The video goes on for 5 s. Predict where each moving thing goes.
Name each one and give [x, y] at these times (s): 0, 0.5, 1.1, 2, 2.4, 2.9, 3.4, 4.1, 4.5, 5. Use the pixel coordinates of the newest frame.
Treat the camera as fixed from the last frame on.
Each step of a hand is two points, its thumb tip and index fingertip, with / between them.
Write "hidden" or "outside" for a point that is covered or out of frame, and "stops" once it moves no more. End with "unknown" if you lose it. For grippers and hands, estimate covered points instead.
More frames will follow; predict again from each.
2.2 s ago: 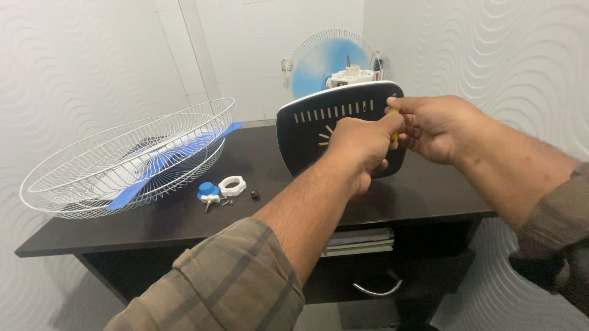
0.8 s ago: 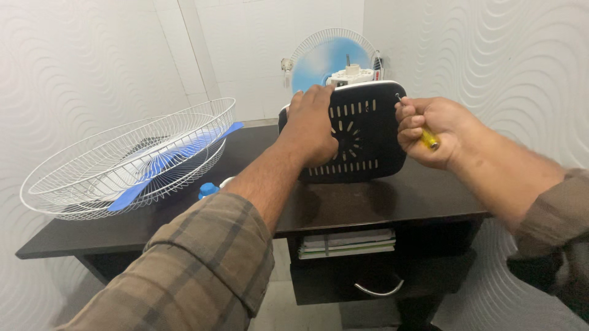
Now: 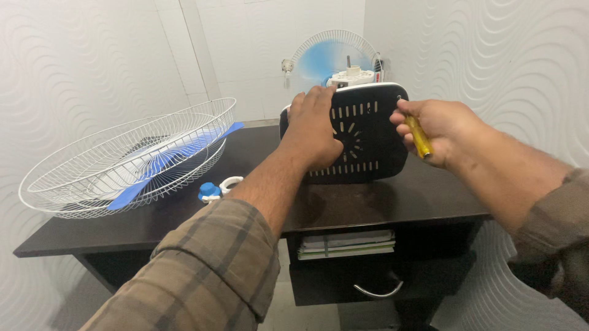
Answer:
yellow screwdriver: [415, 131] [418, 128] [401, 137] [383, 118] [381, 119] [383, 120] [382, 120] [390, 126] [393, 117] [386, 117]
left hand: [333, 143]/[330, 85] [330, 146]/[327, 87] [334, 149]/[323, 87] [381, 136]/[392, 145] [382, 136]/[394, 145] [381, 139]/[394, 143] [381, 138]/[394, 143] [387, 128]/[407, 136] [398, 129]/[409, 142] [384, 139]/[369, 140]
right hand: [403, 101]/[398, 111] [407, 100]/[399, 104] [397, 105]/[388, 114] [401, 111]/[408, 94] [402, 114]/[400, 100] [399, 114]/[397, 102] [401, 114]/[400, 104] [399, 111]/[395, 93] [403, 115]/[398, 101] [402, 115]/[398, 103]

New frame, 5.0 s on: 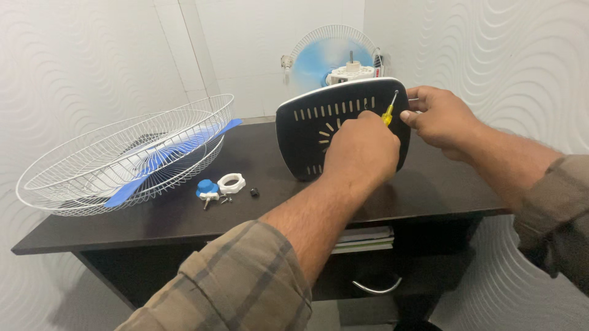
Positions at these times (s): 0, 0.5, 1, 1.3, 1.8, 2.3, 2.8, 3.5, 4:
yellow screwdriver: [387, 116] [366, 151] [306, 182] [256, 187] [236, 193] [235, 192] [262, 183] [316, 172] [349, 165]
small silver screw: hidden hidden hidden hidden hidden hidden hidden [320, 179] [371, 172]
left hand: [386, 138]/[371, 139] [360, 166]/[351, 167] [299, 194]/[293, 192] [250, 202]/[243, 195] [228, 207]/[224, 203] [225, 208]/[217, 209] [259, 195]/[254, 191] [315, 183]/[314, 179] [354, 175]/[341, 179]
right hand: [403, 114]/[399, 101] [398, 127]/[423, 127] [340, 170]/[352, 174] [301, 187]/[310, 187] [277, 197]/[285, 198] [276, 197]/[285, 200] [280, 188]/[275, 193] [324, 175]/[317, 183] [377, 168]/[375, 173]

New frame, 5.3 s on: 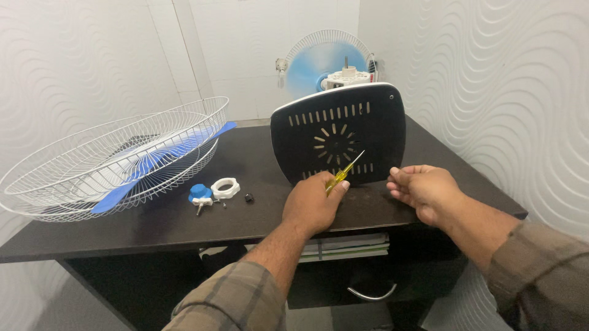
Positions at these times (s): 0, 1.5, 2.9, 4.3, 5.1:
fan body with black vented base: [338, 136] [338, 136] [366, 133] [354, 135] [353, 140]
yellow screwdriver: [341, 175] [307, 153] [268, 95] [283, 158] [271, 133]
left hand: [346, 183]/[336, 189] [315, 161]/[304, 172] [297, 113]/[285, 107] [322, 157]/[317, 157] [316, 146]/[286, 144]
right hand: [394, 170]/[395, 174] [395, 171]/[398, 172] [423, 170]/[418, 169] [377, 125]/[420, 115] [384, 141]/[397, 147]

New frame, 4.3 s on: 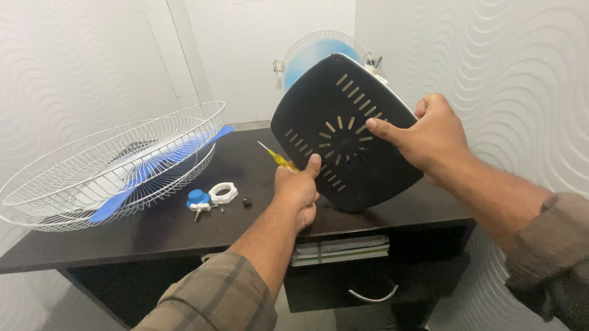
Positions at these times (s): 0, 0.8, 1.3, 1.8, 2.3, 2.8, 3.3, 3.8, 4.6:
fan body with black vented base: [348, 134] [348, 139] [345, 145] [340, 144] stops
yellow screwdriver: [280, 159] [267, 135] [260, 121] [259, 146] [263, 155] [261, 155] [248, 141] [259, 130] [269, 133]
small silver screw: hidden hidden hidden hidden hidden hidden hidden [411, 125] [391, 84]
left hand: [318, 157]/[314, 157] [311, 146]/[283, 145] [306, 136]/[277, 134] [305, 159]/[273, 155] [306, 166]/[276, 166] [306, 163]/[277, 164] [262, 136]/[266, 154] [263, 138]/[270, 158] [302, 150]/[275, 147]
right hand: [372, 124]/[415, 113] [379, 139]/[393, 145] [364, 163]/[368, 157] [357, 164]/[362, 161] [362, 161]/[366, 158] [383, 137]/[381, 150] [433, 134]/[424, 134] [413, 131]/[409, 124] [394, 90]/[394, 86]

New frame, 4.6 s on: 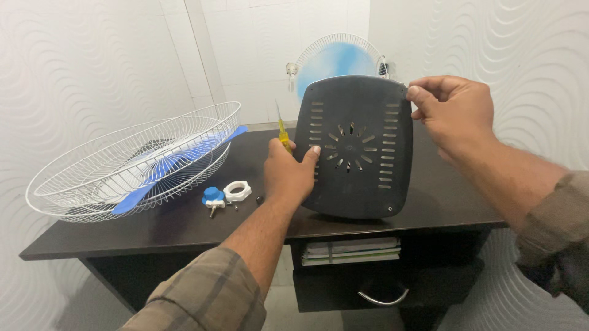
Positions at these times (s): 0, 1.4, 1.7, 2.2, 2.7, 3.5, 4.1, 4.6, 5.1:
yellow screwdriver: [283, 134] [284, 136] [285, 137] [293, 120] [378, 119] [463, 91] [467, 73] [473, 59] [453, 62]
left hand: [316, 151]/[290, 148] [313, 154]/[290, 148] [314, 154]/[290, 148] [321, 136]/[297, 134] [386, 133]/[373, 135] [338, 113]/[319, 103] [321, 134]/[296, 117] [332, 147]/[298, 93] [337, 151]/[307, 92]
right hand: [410, 94]/[409, 90] [405, 94]/[407, 92] [404, 93]/[413, 96] [401, 102]/[426, 82] [384, 137]/[382, 114] [434, 91]/[443, 89] [448, 75]/[494, 38] [462, 64]/[506, 22] [434, 61]/[470, 41]

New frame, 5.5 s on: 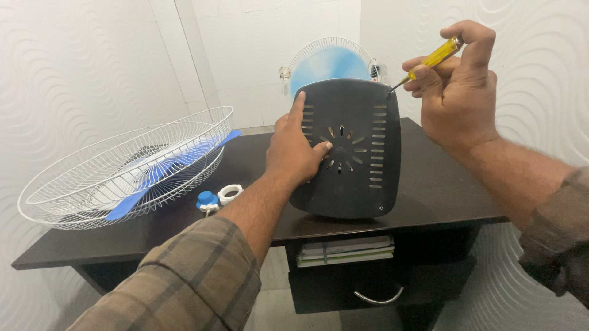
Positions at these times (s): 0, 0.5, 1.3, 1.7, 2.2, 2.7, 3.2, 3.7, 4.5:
yellow screwdriver: [431, 61] [432, 61] [405, 94] [406, 94] [414, 91] [458, 62] [421, 78] [445, 103] [436, 110]
left hand: [328, 149]/[298, 93] [327, 148]/[297, 92] [328, 146]/[296, 97] [394, 108]/[371, 80] [322, 149]/[277, 141] [323, 163]/[286, 145] [320, 192]/[291, 147] [309, 176]/[274, 136] [298, 165]/[270, 135]
right hand: [416, 63]/[444, 40] [415, 60]/[446, 40] [391, 98]/[408, 78] [393, 94]/[400, 81] [397, 96]/[409, 80] [441, 68]/[447, 71] [390, 83]/[406, 82] [415, 103]/[432, 103] [406, 115]/[420, 114]

